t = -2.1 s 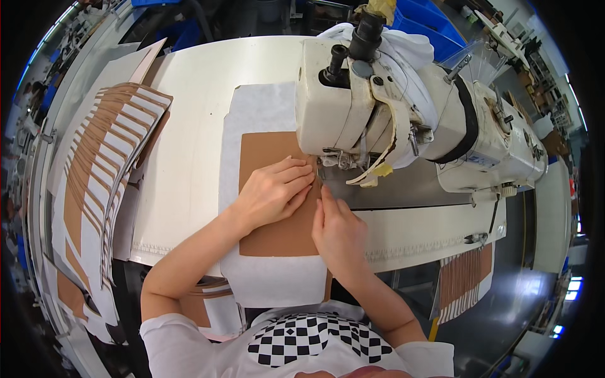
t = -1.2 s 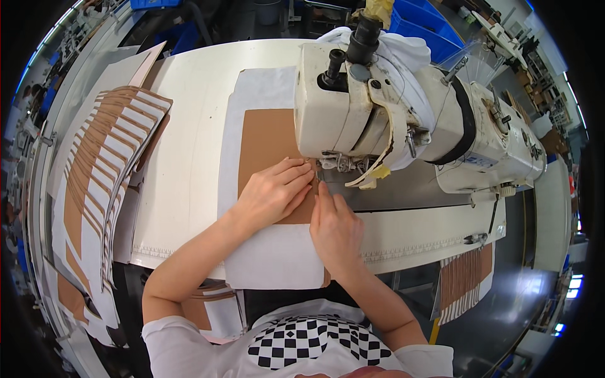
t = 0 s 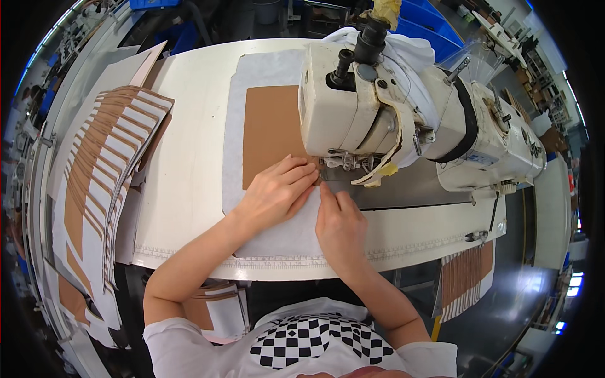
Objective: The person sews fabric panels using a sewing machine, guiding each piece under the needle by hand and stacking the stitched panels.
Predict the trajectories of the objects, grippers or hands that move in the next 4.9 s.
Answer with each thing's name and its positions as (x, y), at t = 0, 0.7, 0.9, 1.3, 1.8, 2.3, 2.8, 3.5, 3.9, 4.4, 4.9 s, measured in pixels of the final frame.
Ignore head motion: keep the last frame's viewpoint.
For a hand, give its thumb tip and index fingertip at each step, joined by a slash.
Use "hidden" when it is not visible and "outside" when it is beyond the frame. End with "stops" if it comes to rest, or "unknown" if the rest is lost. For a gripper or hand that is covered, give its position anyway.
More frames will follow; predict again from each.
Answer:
brown panel with white backing: (281, 135) (278, 122) (277, 111) (274, 92) (277, 72) (128, 283) (192, 299) (193, 308) stops
brown panel with white backing: (78, 267) (78, 267) (78, 267) (78, 267) (78, 267) (78, 267) (78, 267) (64, 248) (63, 242) (51, 239) (262, 254)
left hand: (308, 189)/(315, 176) (310, 192)/(313, 182) (309, 197)/(311, 186) (307, 195)/(309, 185) (257, 74)/(228, 71) (129, 324)/(118, 320) (190, 319)/(191, 326) (106, 251)/(100, 239) (106, 243)/(102, 233) (97, 211)/(96, 203) (267, 156)/(262, 145)
right hand: (323, 201)/(323, 185) (326, 207)/(327, 187) (324, 207)/(326, 187) (321, 203)/(322, 185) (349, 233)/(349, 220) (354, 217)/(350, 207) (359, 212)/(357, 201) (362, 214)/(359, 203) (361, 215)/(359, 205) (339, 215)/(336, 201) (289, 289)/(277, 275)

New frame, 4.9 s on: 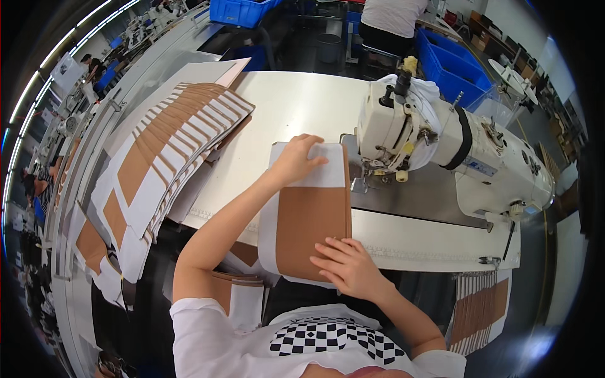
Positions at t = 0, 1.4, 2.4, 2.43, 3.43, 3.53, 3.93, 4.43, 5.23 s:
brown panel with white backing: (312, 230) (332, 237) (332, 231) (333, 231) (334, 215) (334, 214) (334, 209) (336, 198) (338, 178)
left hand: (327, 163)/(324, 155) (341, 189)/(358, 181) (349, 193)/(358, 186) (350, 194)/(358, 186) (353, 194)/(361, 186) stops
right hand: (323, 273)/(316, 259) (363, 214)/(366, 198) (363, 205)/(368, 194) stops

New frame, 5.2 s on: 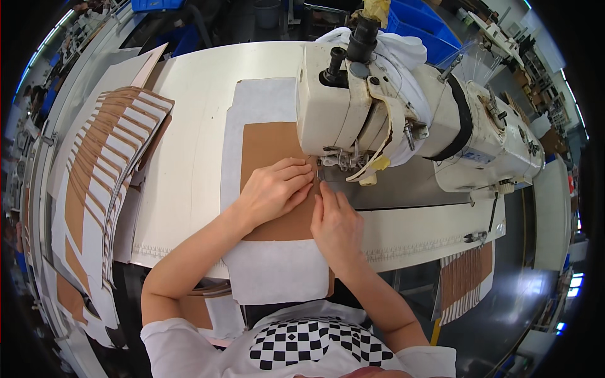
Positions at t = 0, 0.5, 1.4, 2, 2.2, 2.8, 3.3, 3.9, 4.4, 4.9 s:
brown panel with white backing: (280, 181) (279, 161) (280, 137) (278, 128) (279, 128) (281, 154) (280, 153) (280, 161) (280, 178) (280, 178)
left hand: (306, 184)/(309, 176) (304, 186)/(309, 176) (300, 185)/(312, 175) (298, 182)/(312, 172) (298, 180)/(311, 172) (298, 219)/(311, 213) (296, 182)/(309, 169) (298, 186)/(313, 165) (299, 191)/(311, 174) (295, 198)/(310, 192)
right hand: (318, 199)/(323, 186) (319, 199)/(323, 189) (322, 209)/(322, 187) (323, 205)/(323, 183) (320, 193)/(326, 192) (326, 227)/(328, 228) (322, 208)/(340, 216) (321, 208)/(329, 215) (310, 231)/(332, 232) (324, 200)/(331, 208)

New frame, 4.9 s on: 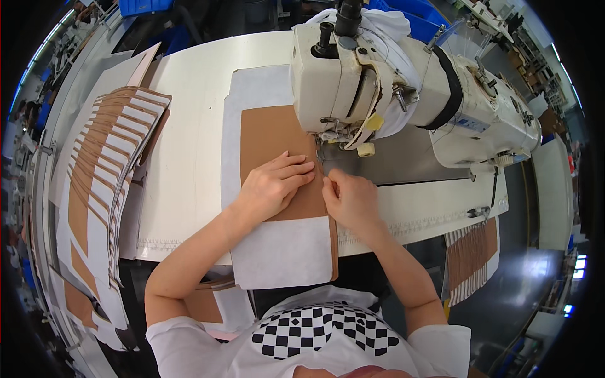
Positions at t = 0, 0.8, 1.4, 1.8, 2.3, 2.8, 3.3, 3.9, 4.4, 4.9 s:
brown panel with white backing: (281, 163) (257, 172) (268, 137) (270, 127) (274, 120) (277, 129) (277, 129) (274, 137) stops
left hand: (297, 181)/(312, 174) (297, 172)/(297, 165) (307, 143)/(306, 131) (305, 158)/(310, 150) (304, 153)/(310, 143) (304, 167)/(312, 148) (305, 167)/(314, 151) (307, 172)/(313, 155) (309, 166)/(314, 149) (304, 165)/(311, 145)
right hand: (326, 182)/(333, 189) (327, 197)/(318, 189) (331, 182)/(319, 167) (323, 184)/(329, 166) (318, 164)/(326, 171) (317, 178)/(325, 181) (317, 170)/(323, 174) (320, 172)/(326, 174) (324, 181)/(325, 184) (323, 178)/(329, 182)

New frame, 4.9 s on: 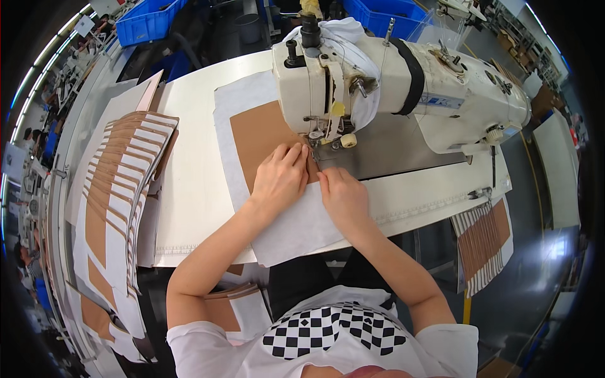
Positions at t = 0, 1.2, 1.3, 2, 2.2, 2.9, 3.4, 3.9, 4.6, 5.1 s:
brown panel with white backing: (272, 146) (274, 133) (273, 140) (275, 133) (274, 130) (272, 121) (274, 127) (275, 127) (277, 132) (281, 141)
left hand: (303, 166)/(306, 146) (297, 120)/(306, 110) (297, 121)/(304, 111) (295, 123)/(303, 116) (294, 119)/(302, 113) (298, 123)/(307, 112) (300, 140)/(300, 129) (294, 152)/(301, 146) (291, 166)/(308, 154) (289, 169)/(307, 151)
right hand: (321, 175)/(328, 178) (319, 165)/(322, 168) (321, 169)/(324, 170) (320, 170)/(321, 170) (317, 163)/(322, 166) (323, 172)/(328, 176) (323, 188)/(332, 193) (316, 171)/(323, 173) (322, 185)/(328, 188) (314, 187)/(335, 188)

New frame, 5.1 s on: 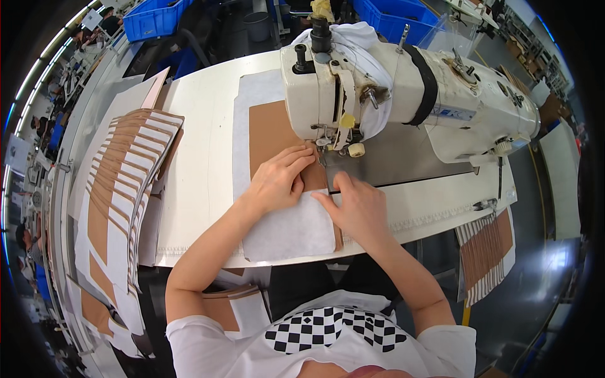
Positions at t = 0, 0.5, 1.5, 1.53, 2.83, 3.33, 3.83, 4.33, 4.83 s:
left hand: (295, 175)/(313, 158) (298, 180)/(314, 161) (306, 133)/(308, 106) (305, 132)/(307, 106) (299, 175)/(315, 166) (302, 179)/(317, 168) (300, 177)/(313, 160) stops
right hand: (319, 195)/(340, 197) (331, 196)/(333, 196) (322, 186)/(324, 183) (323, 186)/(324, 183) (325, 177)/(333, 179) (331, 191)/(330, 186) (330, 191)/(326, 182) (327, 190)/(325, 175) (326, 184)/(326, 175)

